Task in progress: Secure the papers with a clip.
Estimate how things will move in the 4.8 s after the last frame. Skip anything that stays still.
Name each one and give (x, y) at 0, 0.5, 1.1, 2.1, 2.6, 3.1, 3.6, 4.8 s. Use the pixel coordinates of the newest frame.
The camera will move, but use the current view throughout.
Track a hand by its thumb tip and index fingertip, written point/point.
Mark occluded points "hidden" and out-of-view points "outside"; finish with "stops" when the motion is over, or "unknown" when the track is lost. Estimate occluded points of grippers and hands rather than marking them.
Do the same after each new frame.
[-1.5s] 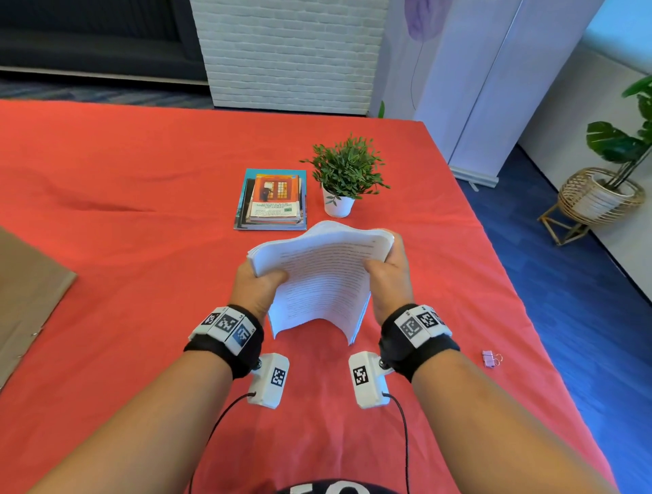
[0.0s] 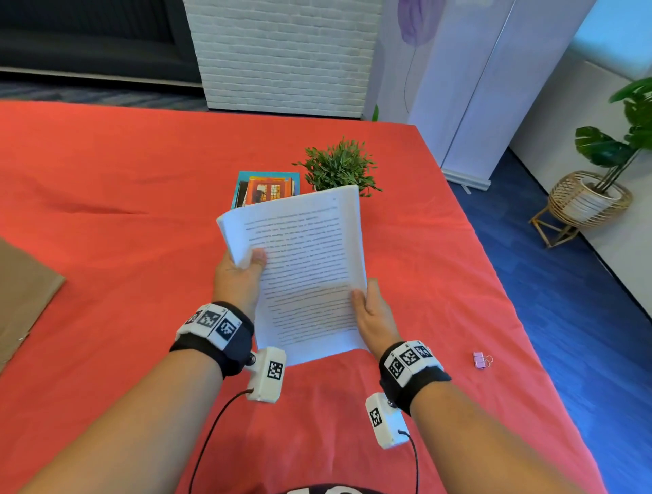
stack of printed papers: (303, 275) (314, 296) (332, 348) (317, 380) (314, 368) (318, 358) (317, 337) (297, 278)
purple binder clip: (480, 360) (480, 360) (481, 357) (352, 297) (337, 282) (349, 278) (336, 256) (300, 210)
left hand: (264, 250)/(267, 247) (275, 280)/(275, 266) (301, 318)/(300, 305) (288, 345)/(297, 345) (283, 331)/(291, 321) (289, 323)/(297, 310) (281, 309)/(286, 298) (246, 319)/(241, 301)
right hand: (354, 289)/(353, 290) (372, 306)/(366, 308) (480, 368)/(494, 366) (356, 287)/(348, 285) (347, 292)/(339, 284) (350, 283)/(346, 261) (359, 272)/(381, 229) (353, 304)/(343, 299)

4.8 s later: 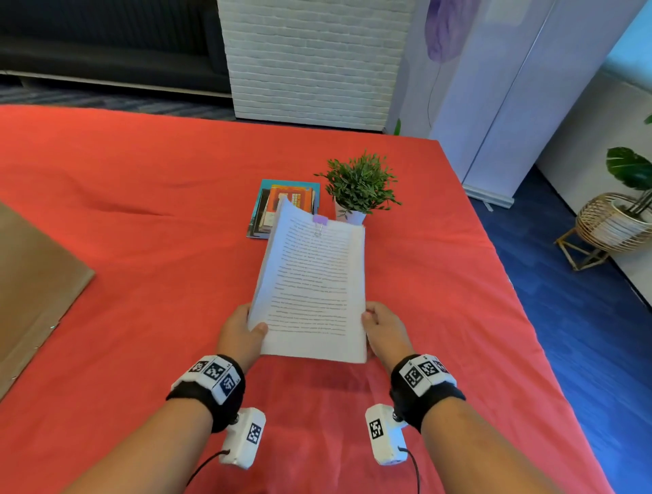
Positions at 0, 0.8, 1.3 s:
stack of printed papers: (313, 286) (224, 294) (226, 288)
purple binder clip: (320, 220) (235, 246) (234, 242)
left hand: (261, 323)/(257, 306) (176, 321)/(172, 312) (210, 315)/(193, 286)
right hand: (367, 316)/(358, 310) (351, 399)/(352, 356) (351, 398)/(351, 354)

